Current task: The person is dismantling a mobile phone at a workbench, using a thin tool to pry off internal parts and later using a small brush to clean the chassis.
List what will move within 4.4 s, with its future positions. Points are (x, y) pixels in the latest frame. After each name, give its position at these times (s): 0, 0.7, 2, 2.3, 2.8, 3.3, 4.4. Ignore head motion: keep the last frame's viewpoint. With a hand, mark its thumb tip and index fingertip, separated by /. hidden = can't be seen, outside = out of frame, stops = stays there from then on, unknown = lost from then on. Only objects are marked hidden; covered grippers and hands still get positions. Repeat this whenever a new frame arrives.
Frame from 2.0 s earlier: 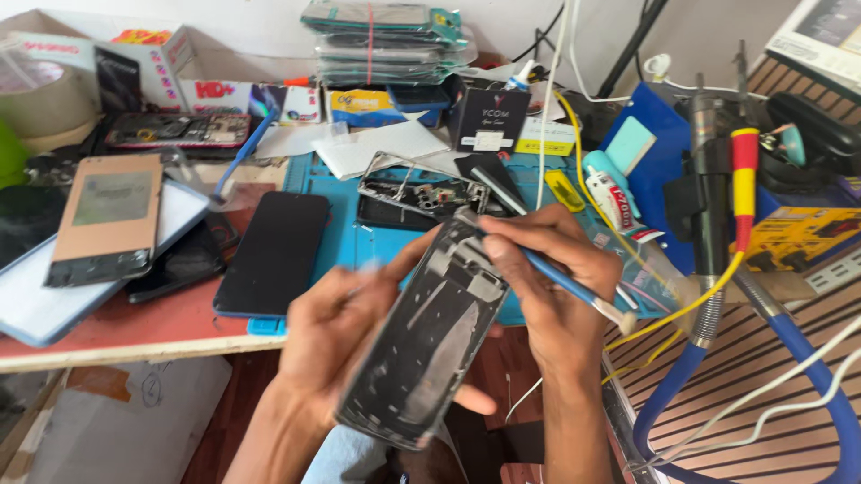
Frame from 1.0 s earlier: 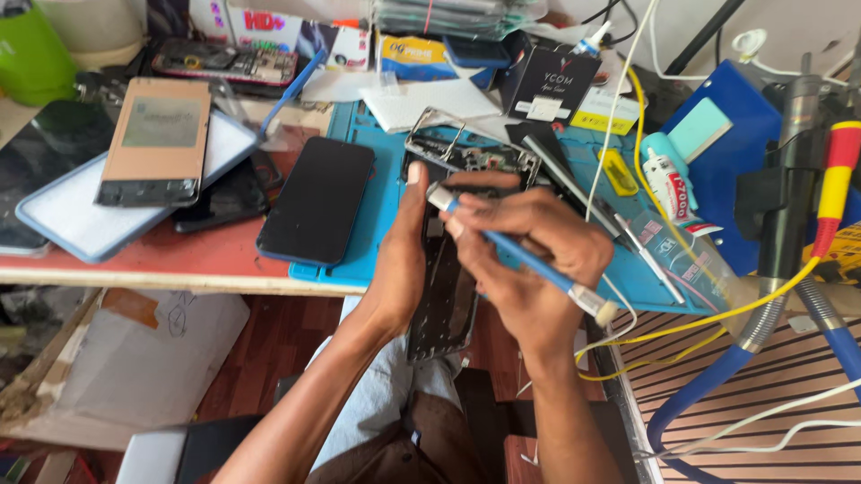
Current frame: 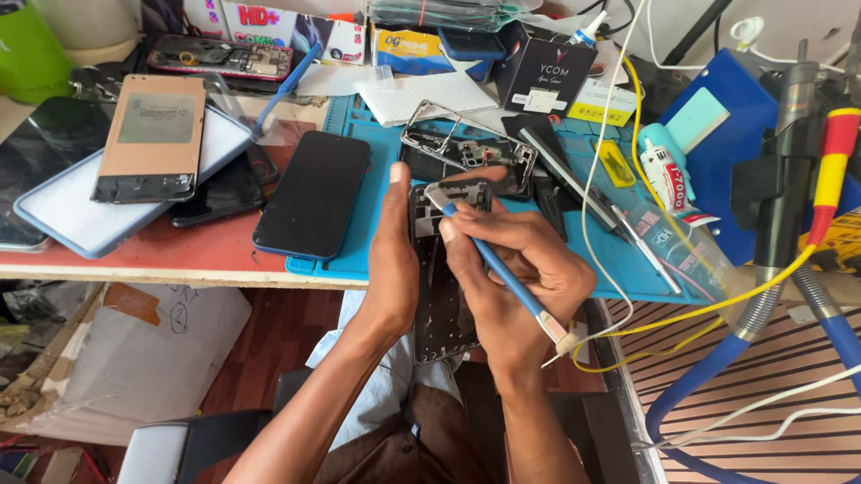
black phone chassis: (444, 276) (445, 285) (447, 282) (441, 285) (444, 286) (427, 262) (424, 259)
blue double-ended brush: (499, 268) (515, 253) (532, 254) (503, 284) (512, 273) (457, 163) (457, 163)
left hand: (395, 184)/(459, 183) (412, 171)/(459, 181) (428, 177)/(481, 201) (431, 179)/(502, 200) (429, 170)/(464, 169) (356, 155)/(460, 157) (361, 161)/(459, 148)
right hand: (449, 229)/(464, 218) (455, 221)/(464, 209) (465, 235)/(479, 231) (456, 233)/(471, 231) (460, 224)/(474, 217) (498, 234)/(524, 257) (413, 216)/(411, 186)

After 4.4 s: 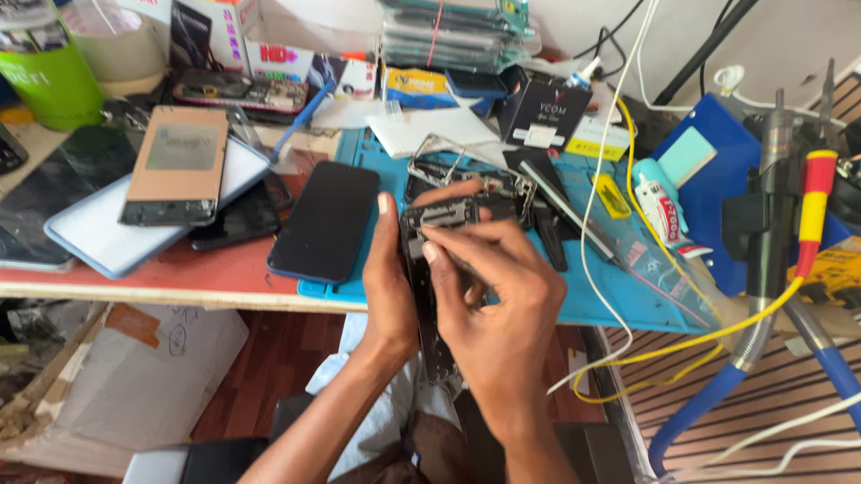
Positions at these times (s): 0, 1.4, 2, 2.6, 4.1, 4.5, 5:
black phone chassis: (433, 289) (440, 304) (443, 318) (447, 301) (454, 308) stops
left hand: (378, 197)/(468, 187) (421, 208)/(500, 217) (430, 221)/(456, 216) (445, 203)/(517, 216) (455, 200)/(522, 216) (455, 198)/(527, 218) (457, 202)/(528, 220)
right hand: (427, 250)/(426, 223) (459, 243)/(457, 224) (462, 244)/(455, 228) (475, 234)/(471, 217) (482, 240)/(478, 225) stops

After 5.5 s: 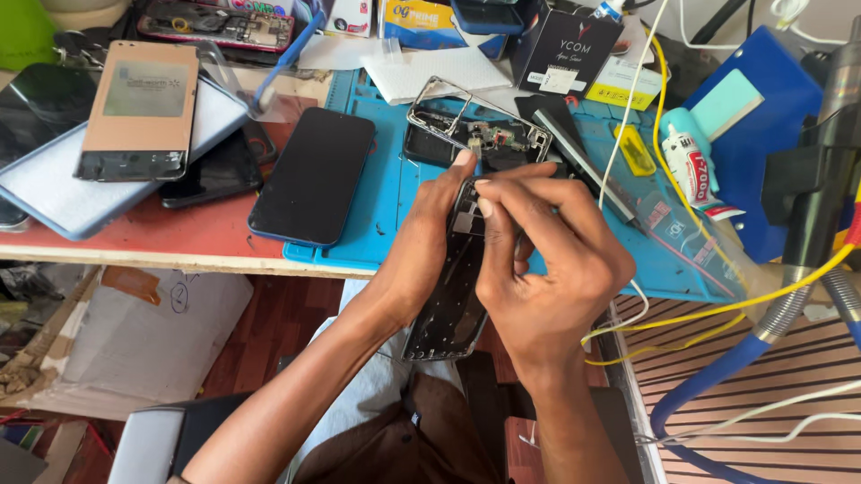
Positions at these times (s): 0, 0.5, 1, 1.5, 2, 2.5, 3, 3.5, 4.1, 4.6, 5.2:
black phone chassis: (453, 276) (455, 283) (453, 279) (450, 280) (449, 279) (456, 279) (451, 281) (458, 282) (452, 290) (454, 275) (438, 254)
thin metal pry tool: hidden hidden hidden hidden hidden hidden hidden (582, 216) (567, 147) (714, 132) (645, 200)
left hand: (462, 155)/(501, 206) (451, 164)/(479, 174) (464, 152)/(540, 179) (456, 159)/(528, 181) (457, 154)/(523, 179) (455, 156)/(496, 184) (457, 166)/(532, 180) (446, 155)/(512, 192) (458, 163)/(509, 201) (458, 146)/(547, 192) (367, 123)/(481, 132)
right hand: (492, 204)/(492, 187) (493, 206)/(486, 190) (488, 201)/(489, 181) (484, 198)/(484, 180) (489, 208)/(481, 196) (506, 208)/(490, 188) (489, 229)/(474, 212) (513, 191)/(513, 158) (486, 179)/(479, 155) (662, 108)/(662, 131) (616, 178)/(604, 158)

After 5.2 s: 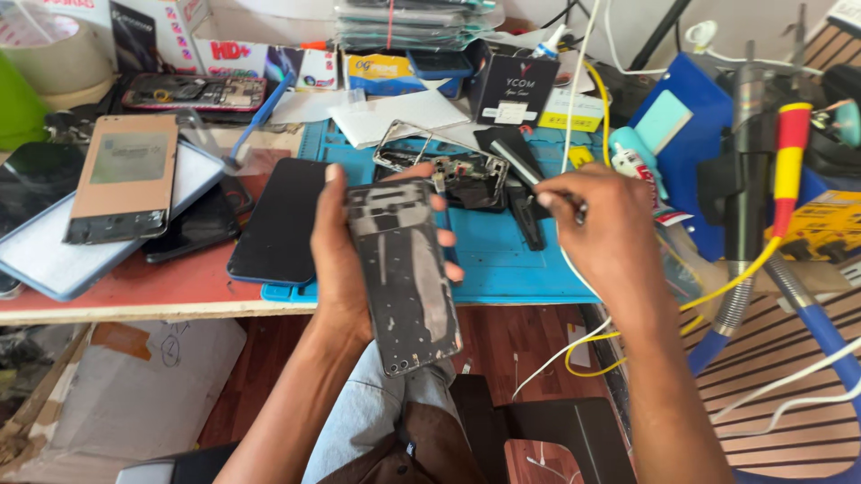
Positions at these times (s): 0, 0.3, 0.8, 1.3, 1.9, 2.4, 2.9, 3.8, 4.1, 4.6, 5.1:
black phone chassis: (404, 276) (377, 264) (392, 276) (398, 281) (407, 271) (411, 267) (429, 277) (418, 275) (418, 278) (446, 459) (446, 267)
blue double-ended brush: (448, 222) (448, 222) (473, 215) (410, 275) (417, 284) (441, 288) (497, 271) (488, 248) (568, 274) (582, 393) (596, 247)
thin metal pry tool: (579, 211) (594, 242) stops
left hand: (328, 167)/(432, 165) (280, 177)/(374, 145) (301, 180)/(408, 161) (348, 190)/(434, 189) (350, 197)/(434, 196) (359, 194)/(443, 195) (364, 196)/(448, 195) (349, 198)/(431, 188) (343, 183)/(442, 173) (290, 380)/(475, 312) (410, 218)/(482, 192)
right hand: (558, 194)/(545, 177) (445, 221)/(458, 202) (477, 223)/(488, 213) (384, 255)/(391, 240) (394, 268)/(404, 256) (404, 267)/(411, 259) (445, 236)/(454, 229) (445, 231)/(448, 230) (535, 228)/(538, 218) (541, 402)/(581, 384) (546, 199)/(551, 195)

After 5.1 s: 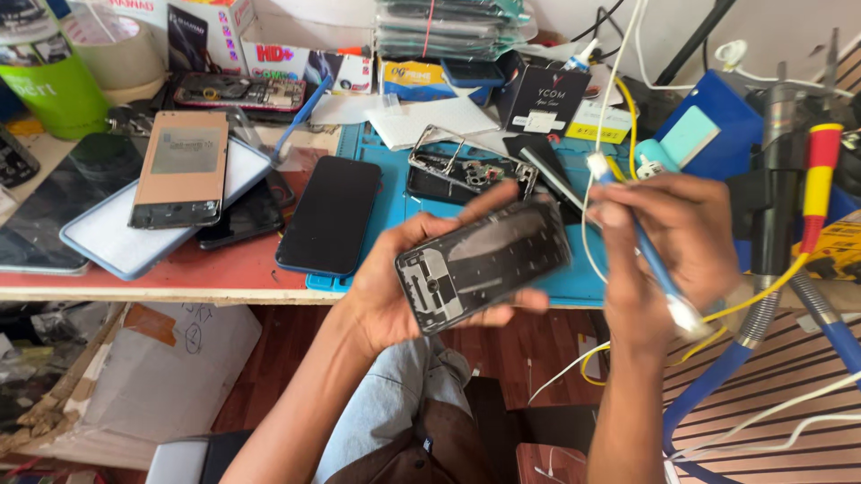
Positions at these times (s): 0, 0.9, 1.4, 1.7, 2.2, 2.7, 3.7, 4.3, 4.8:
black phone chassis: (484, 263) (477, 235) (479, 218) (466, 228) (476, 213) (476, 214) (477, 228) (470, 221) (476, 242)
blue double-ended brush: (646, 246) (484, 291) (478, 300) (523, 268) (501, 288) (512, 280) (521, 265) (523, 247) (552, 266)
left hand: (452, 215)/(523, 193) (457, 206)/(512, 182) (457, 207)/(510, 168) (448, 198)/(497, 161) (450, 200)/(501, 162) (456, 211)/(496, 165) (442, 220)/(493, 178) (449, 195)/(500, 151) (461, 213)/(503, 179)
right hand: (590, 201)/(596, 197) (426, 273)/(429, 255) (449, 250)/(459, 246) (445, 260)/(447, 254) (437, 254)/(443, 244) (469, 232)/(474, 222) (465, 263)/(472, 255) (465, 253)/(478, 261) (509, 220)/(510, 213)

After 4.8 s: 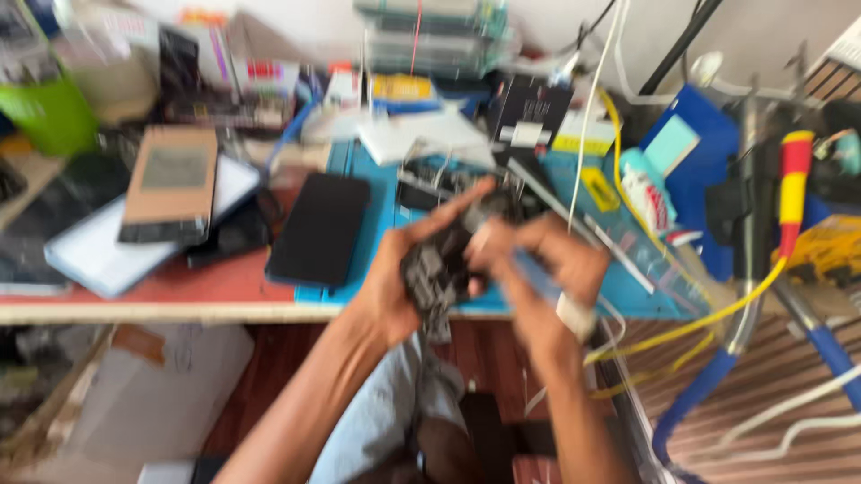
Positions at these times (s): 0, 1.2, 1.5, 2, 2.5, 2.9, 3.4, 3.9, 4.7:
black phone chassis: (460, 253) (462, 263) (459, 258) (467, 256) (465, 233) (463, 231) (463, 223) (459, 237) (461, 269)
blue double-ended brush: (534, 276) (586, 250) (568, 261) (564, 260) (474, 339) (490, 315) (483, 309) (488, 288) (579, 254)
left hand: (444, 225)/(485, 191) (452, 217)/(502, 186) (458, 219)/(505, 189) (449, 227)/(495, 196) (447, 216)/(497, 176) (446, 213)/(490, 173) (437, 215)/(483, 175) (443, 227)/(487, 191) (451, 222)/(495, 183)
right hand: (491, 231)/(492, 224) (518, 237)/(523, 226) (534, 226)/(537, 223) (519, 236)/(523, 238) (444, 291)/(448, 301) (425, 291)/(434, 280) (451, 262)/(451, 259) (427, 297)/(431, 289) (514, 232)/(521, 231)

